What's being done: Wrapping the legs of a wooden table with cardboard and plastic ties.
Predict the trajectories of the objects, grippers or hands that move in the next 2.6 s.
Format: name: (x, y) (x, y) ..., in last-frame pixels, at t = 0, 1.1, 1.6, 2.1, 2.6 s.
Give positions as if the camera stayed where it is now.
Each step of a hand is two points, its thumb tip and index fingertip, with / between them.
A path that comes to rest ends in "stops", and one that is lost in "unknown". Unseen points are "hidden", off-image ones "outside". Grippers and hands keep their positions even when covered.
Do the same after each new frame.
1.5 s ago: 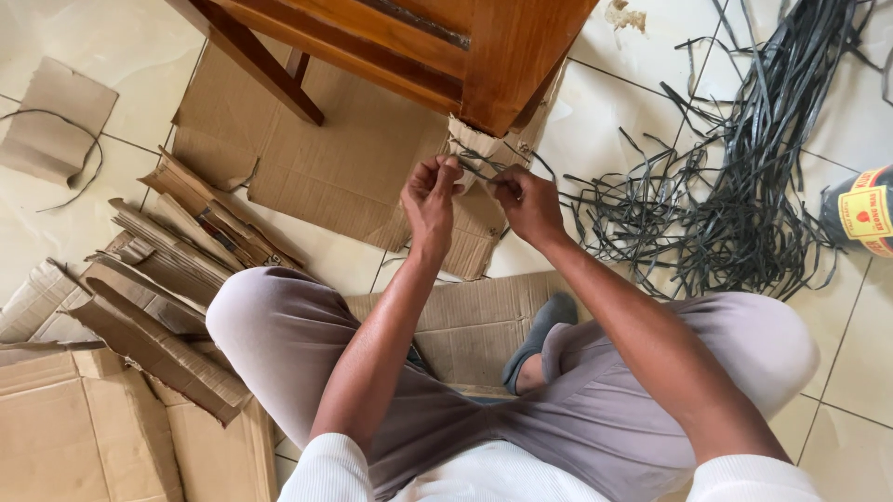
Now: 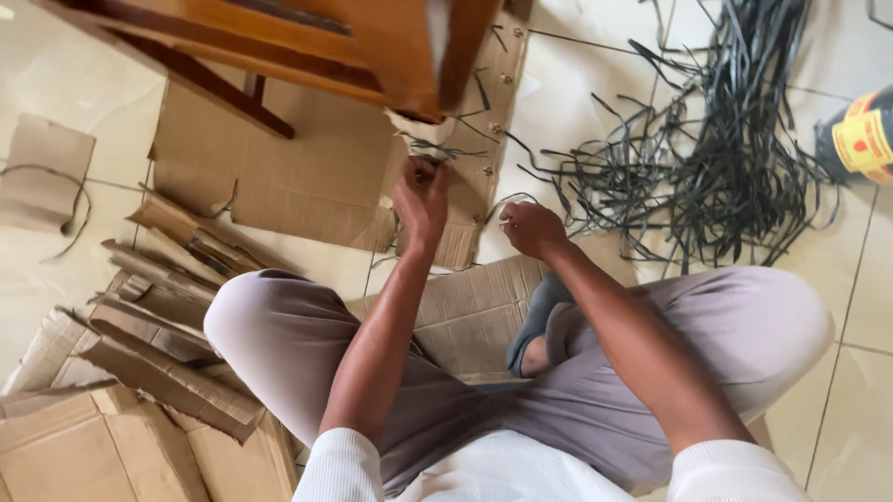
long black plastic tie: (530, 156) (568, 177) (516, 163) (477, 183) (460, 177)
left hand: (443, 166)/(431, 176) (517, 221)/(509, 216) (525, 193)/(520, 177) (456, 168)/(468, 171) (408, 161)/(423, 163)
right hand: (502, 225)/(506, 219) (585, 200)/(586, 181) (540, 160)/(521, 165) (490, 176)/(478, 179) (495, 181)/(495, 190)

